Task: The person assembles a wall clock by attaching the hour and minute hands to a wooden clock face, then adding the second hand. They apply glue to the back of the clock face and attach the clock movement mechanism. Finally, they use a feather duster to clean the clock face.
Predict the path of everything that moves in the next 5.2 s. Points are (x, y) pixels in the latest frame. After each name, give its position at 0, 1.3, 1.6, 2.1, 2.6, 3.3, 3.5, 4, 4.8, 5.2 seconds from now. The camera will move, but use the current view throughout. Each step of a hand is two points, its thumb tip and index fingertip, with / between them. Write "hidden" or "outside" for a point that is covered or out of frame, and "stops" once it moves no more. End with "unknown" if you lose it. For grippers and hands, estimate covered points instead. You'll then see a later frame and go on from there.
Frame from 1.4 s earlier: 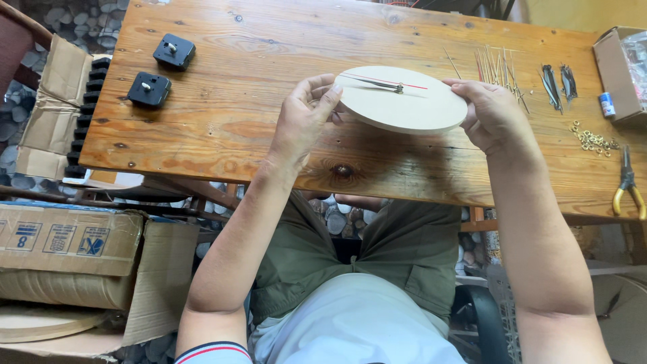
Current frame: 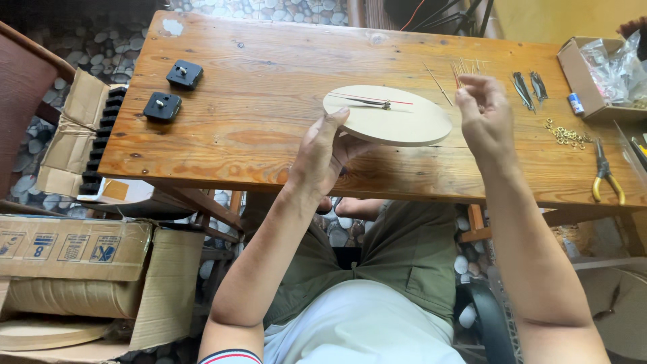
round wooden clock: (387, 114) (373, 116) (373, 117) (373, 117) (373, 116) (369, 114) (368, 110) stops
left hand: (345, 108)/(355, 101) (353, 115)/(356, 104) (351, 116)/(356, 103) (352, 116)/(357, 104) (352, 115)/(356, 103) (345, 111)/(353, 100) (340, 105)/(349, 97) (329, 103)/(344, 89) (326, 114)/(324, 108) (329, 114)/(326, 100)
right hand: (460, 94)/(459, 78) (398, 129)/(371, 111) (397, 128)/(369, 111) (394, 128)/(368, 113) (394, 127)/(369, 109) (394, 125)/(370, 110) (401, 117)/(382, 104) (465, 81)/(465, 71) (418, 114)/(420, 101) (418, 118)/(420, 100)

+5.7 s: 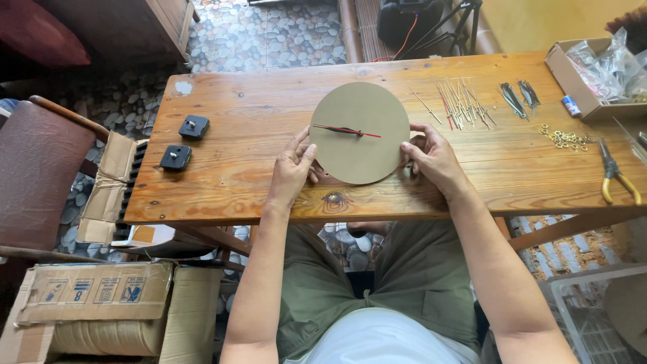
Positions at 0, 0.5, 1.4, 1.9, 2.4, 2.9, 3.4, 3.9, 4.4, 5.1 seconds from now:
round wooden clock: (360, 132) (360, 134) (360, 141) (366, 143) (364, 145) (364, 145) (368, 145) (380, 137) (384, 136) (342, 150)
blue and white AA battery: (570, 105) (570, 105) (570, 105) (570, 105) (570, 105) (570, 105) (570, 105) hidden hidden (409, 139)
left hand: (313, 146)/(311, 126) (318, 151)/(309, 128) (328, 155)/(317, 134) (323, 150)/(318, 136) (331, 149)/(323, 135) (332, 149)/(323, 134) (330, 153)/(322, 136) (331, 148)/(331, 135) (330, 139)/(332, 131) (362, 147)/(376, 152)
right hand: (403, 147)/(405, 126) (405, 143)/(407, 127) (365, 155)/(358, 132) (425, 124)/(428, 123) (385, 147)/(375, 136) (388, 151)/(375, 140) (463, 119)/(461, 120) (567, 111)/(570, 108) (558, 106)/(580, 85) (409, 145)/(420, 125)

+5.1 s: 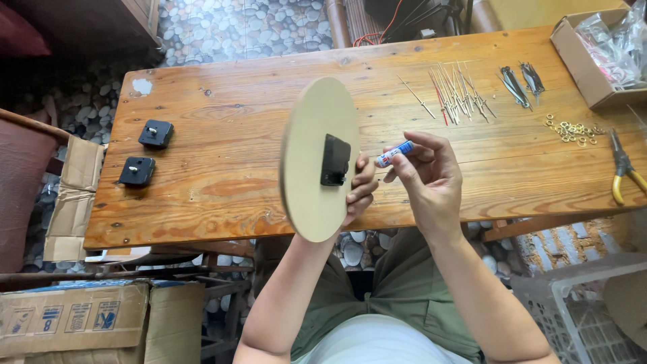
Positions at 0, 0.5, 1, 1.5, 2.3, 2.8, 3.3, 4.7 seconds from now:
round wooden clock: (320, 160) (301, 175) (298, 178) (297, 178) (298, 175) (299, 223) (294, 267) (302, 277)
blue and white AA battery: (394, 154) (359, 182) (347, 189) (356, 186) (343, 180) (342, 225) (329, 256) (325, 261)
left hand: (342, 156)/(359, 160) (338, 163)/(355, 169) (328, 167)/(350, 167) (336, 164)/(351, 168) (337, 157)/(350, 166) (294, 163)/(312, 166) (261, 168)/(299, 184) (260, 178)/(299, 199)
right hand: (396, 157)/(408, 133) (361, 189)/(374, 166) (358, 191)/(367, 180) (375, 177)/(367, 165) (345, 197)/(347, 166) (348, 224)/(351, 216) (332, 275)/(337, 261) (336, 283)/(335, 263)

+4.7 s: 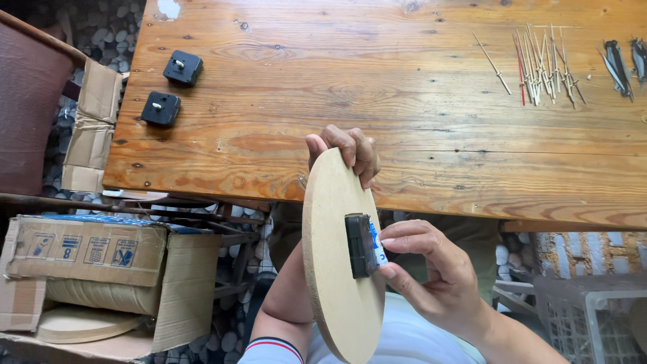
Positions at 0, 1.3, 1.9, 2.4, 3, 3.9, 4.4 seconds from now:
round wooden clock: (344, 255) (401, 194) (415, 121) (413, 125) (414, 123) (412, 120) (401, 110)
left hand: (310, 136)/(349, 167) (333, 115)/(356, 137) (327, 92)/(337, 93) (326, 98)/(344, 100) (326, 99)/(343, 99) (329, 98)/(344, 101) (328, 93)/(339, 83)
right hand: (385, 270)/(387, 248) (419, 221)/(424, 224) (472, 154)/(440, 148) (474, 148)/(435, 149) (473, 146)/(438, 148) (473, 137)/(442, 139) (460, 101)/(437, 102)

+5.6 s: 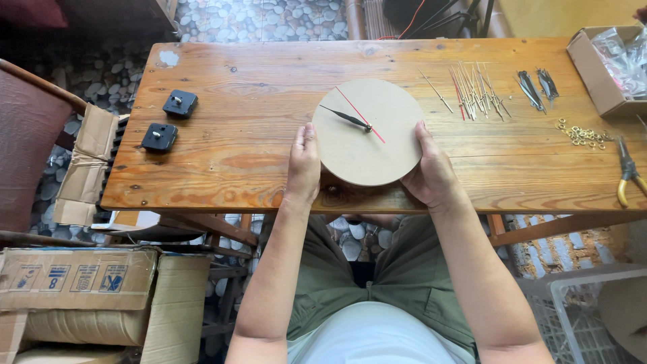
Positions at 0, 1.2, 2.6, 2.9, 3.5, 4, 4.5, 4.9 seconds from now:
left hand: (310, 121)/(320, 126) (311, 119)/(322, 129) (311, 118)/(320, 136) (311, 119)/(320, 137) (310, 120)/(321, 136) (306, 123)/(318, 124) (301, 130)/(305, 123) (304, 133)/(316, 127)
right hand: (421, 121)/(396, 126) (422, 122)/(396, 128) (423, 120)/(395, 127) (422, 121)/(396, 128) (421, 119)/(395, 126) (417, 126)/(401, 131) (419, 131)/(401, 139) (414, 138)/(396, 146)

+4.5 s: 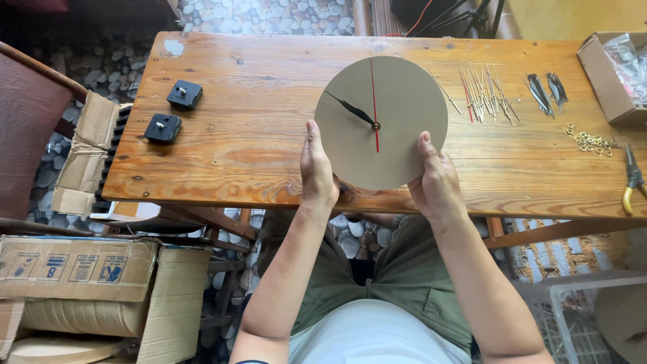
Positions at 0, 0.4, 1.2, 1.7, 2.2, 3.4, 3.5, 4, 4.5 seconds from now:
left hand: (308, 126)/(311, 118) (311, 128)/(322, 122) (311, 124)/(327, 121) (307, 131)/(323, 129) (305, 129)/(323, 129) (306, 132)/(324, 134) stops
right hand: (428, 131)/(409, 137) (423, 137)/(404, 144) (422, 140)/(405, 149) stops

